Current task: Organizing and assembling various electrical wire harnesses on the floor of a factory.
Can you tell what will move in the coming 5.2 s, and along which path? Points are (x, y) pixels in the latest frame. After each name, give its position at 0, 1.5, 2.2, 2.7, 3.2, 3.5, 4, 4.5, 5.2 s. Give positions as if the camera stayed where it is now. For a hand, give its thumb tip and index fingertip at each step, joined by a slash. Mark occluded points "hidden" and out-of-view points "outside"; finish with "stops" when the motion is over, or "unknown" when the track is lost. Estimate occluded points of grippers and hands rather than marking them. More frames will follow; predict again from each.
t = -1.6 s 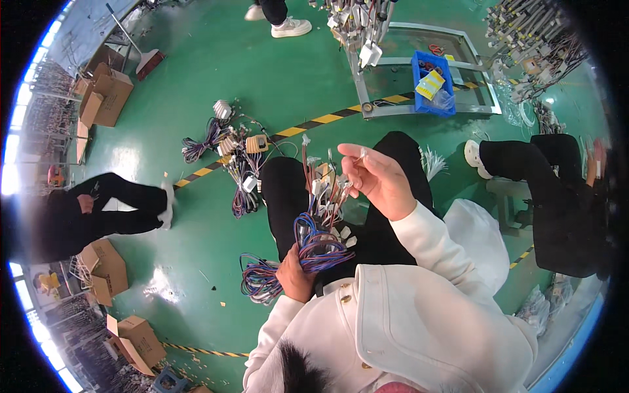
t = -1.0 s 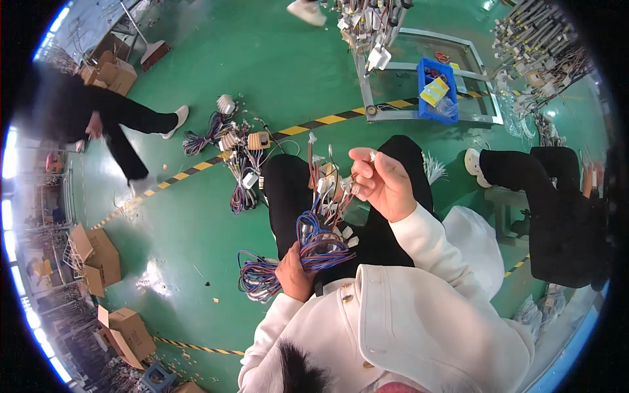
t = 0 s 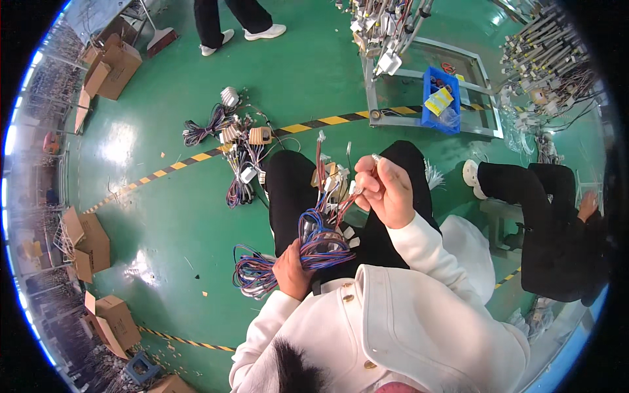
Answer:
blue and purple wire harness bundle with tan housings: (307, 248) (307, 249) (313, 249) (313, 255) (330, 251) (331, 253) (331, 253) (332, 254) (335, 256)
left hand: (312, 265)/(298, 240) (310, 263)/(297, 241) (309, 269)/(304, 240) (329, 279)/(327, 232) (356, 192)/(363, 190) (360, 202)/(364, 198) (363, 206)/(362, 206) (365, 206)/(365, 206) (371, 218)/(372, 213)
right hand: (389, 161)/(359, 171) (403, 160)/(377, 159) (358, 166)/(338, 154) (363, 180)/(345, 170) (366, 196)/(360, 185) (372, 201)/(365, 188) (373, 202)/(369, 193) (378, 201)/(370, 193) (411, 189)/(406, 183)

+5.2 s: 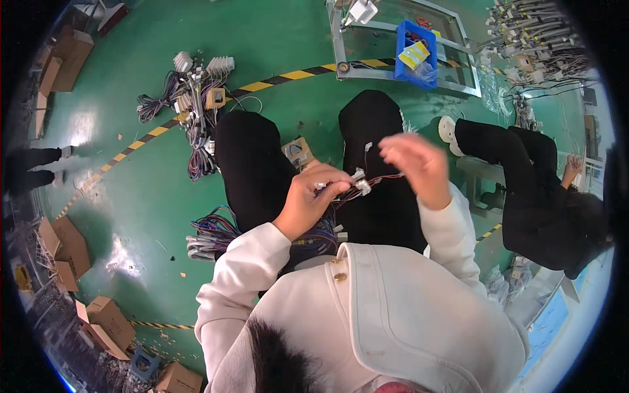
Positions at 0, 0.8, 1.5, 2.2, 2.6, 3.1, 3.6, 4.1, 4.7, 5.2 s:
blue and purple wire harness bundle with tan housings: (310, 236) (313, 240) (300, 211) (311, 235) (308, 236) (310, 235) (312, 235) (318, 234) (371, 200) (397, 194)
left hand: (349, 187)/(349, 181) (362, 193)/(361, 172) (360, 235)/(373, 231) (336, 176)/(337, 173) (331, 172)/(335, 172) (332, 171)/(334, 175) (339, 176)/(337, 180) (343, 175)/(340, 180) (380, 150)/(377, 156) (411, 148)/(409, 152)
right hand: (395, 152)/(388, 145) (369, 178)/(366, 165) (346, 152)/(342, 147) (348, 175)/(332, 159) (348, 175)/(340, 158) (349, 171)/(340, 160) (356, 173)/(352, 161) (362, 179)/(357, 167) (423, 175)/(405, 173) (424, 180)/(415, 178)

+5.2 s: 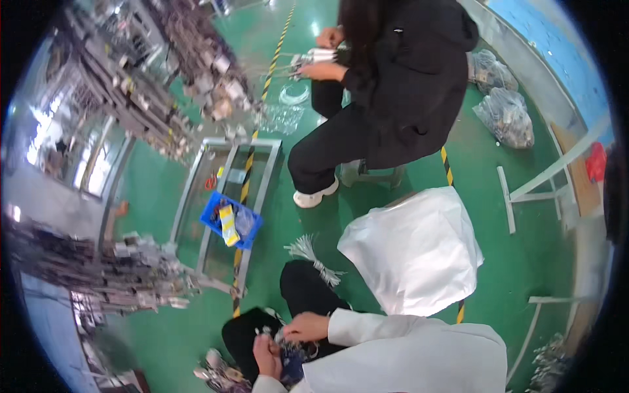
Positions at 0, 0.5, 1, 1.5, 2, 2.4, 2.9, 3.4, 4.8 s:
blue and purple wire harness bundle with tan housings: (289, 362) (293, 349) (295, 344) (295, 343) (291, 348) (290, 351) (288, 351) (288, 352) (283, 366)
left hand: (264, 334)/(265, 338) (278, 296)/(281, 298) (280, 294)/(281, 297) (278, 298)/(279, 301) (273, 303)/(275, 306) (270, 307)/(272, 309) (270, 308)/(272, 311) (272, 309)/(275, 312) (275, 323)/(278, 325)
right hand: (287, 337)/(289, 336) (298, 297)/(289, 289) (297, 299)/(289, 290) (295, 301)/(284, 292) (288, 307)/(277, 297) (285, 310)/(273, 302) (283, 305)/(277, 298) (282, 304)/(278, 296) (284, 320)/(279, 316)

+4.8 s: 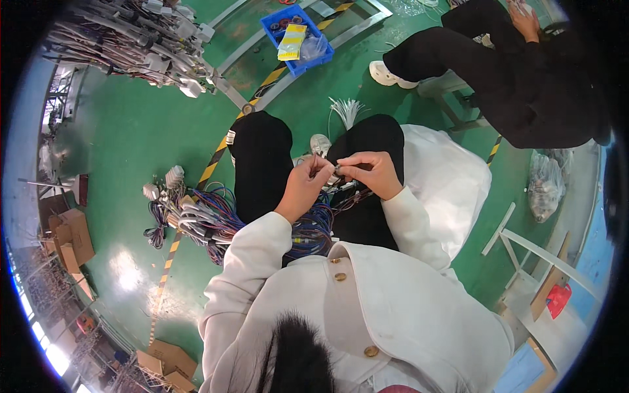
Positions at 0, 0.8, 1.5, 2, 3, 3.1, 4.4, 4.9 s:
blue and purple wire harness bundle with tan housings: (305, 228) (297, 241) (290, 255) (280, 250) (270, 251) (269, 251) (275, 248) (274, 252)
left hand: (330, 169)/(329, 172) (316, 176)/(314, 170) (289, 190)/(293, 192) (280, 194)/(276, 188) (286, 205)/(286, 200) (287, 205)/(285, 203) (285, 189)/(287, 190) (302, 204)/(303, 189)
right hand: (345, 171)/(340, 163) (325, 168)/(320, 159) (305, 187)/(296, 176) (323, 159)/(312, 141) (316, 184)/(312, 177) (316, 184)/(312, 177) (362, 162)/(349, 157) (322, 190)/(316, 184)

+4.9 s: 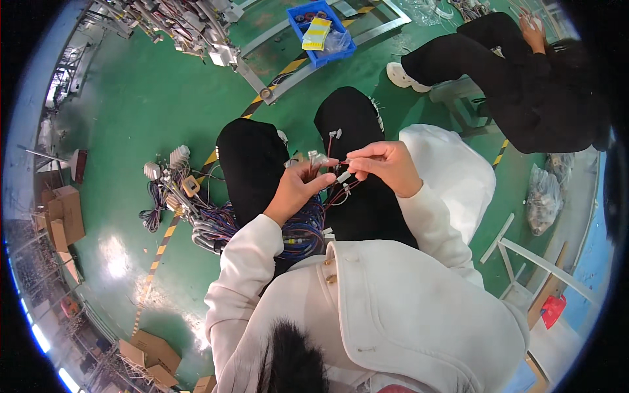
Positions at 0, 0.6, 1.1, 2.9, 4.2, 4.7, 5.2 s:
blue and purple wire harness bundle with tan housings: (299, 226) (298, 229) (297, 228) (291, 233) (268, 252) (211, 246) (196, 246)
left hand: (333, 177)/(333, 163) (322, 163)/(324, 168) (318, 162)/(322, 162) (314, 181)/(307, 177) (269, 274)/(246, 260) (222, 262)/(223, 262) (212, 260)/(218, 262)
right hand: (358, 161)/(352, 155) (358, 140)/(351, 130) (362, 170)/(357, 164) (349, 145)/(343, 134) (297, 177)/(289, 164) (274, 184)/(270, 189) (258, 160)/(253, 178)

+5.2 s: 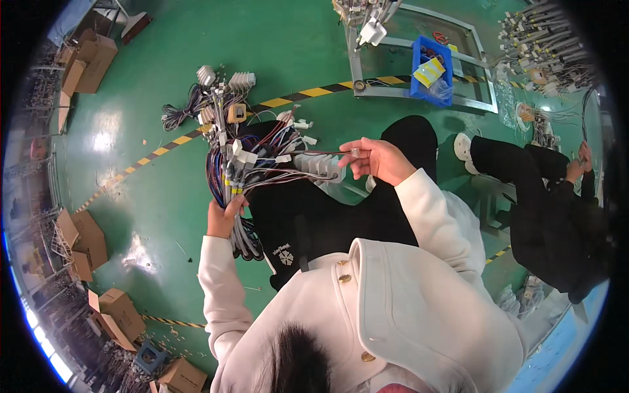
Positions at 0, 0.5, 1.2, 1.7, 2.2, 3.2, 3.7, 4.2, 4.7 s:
blue and purple wire harness bundle with tan housings: (241, 172) (246, 172) (250, 175) (242, 128) (170, 150) (189, 146) stops
gray-sleeved wire harness bundle with white housings: (220, 103) (220, 103) (220, 103) (220, 103) (220, 103) (220, 103) (216, 114) (151, 125) (191, 147)
left hand: (240, 195)/(243, 200) (247, 193)/(247, 197) (255, 196)/(254, 195) (259, 132)/(246, 126) (177, 157)/(177, 159) (212, 137)/(200, 138) (226, 127)/(219, 128) (164, 134)/(159, 135) (200, 169)/(187, 165)
right hand: (365, 139)/(343, 149) (369, 151)/(350, 147) (366, 135)/(354, 135) (378, 98)/(366, 91) (348, 125)/(343, 129) (353, 146)/(352, 151) (389, 173)/(385, 175) (391, 182)/(388, 183) (383, 165)/(381, 173)

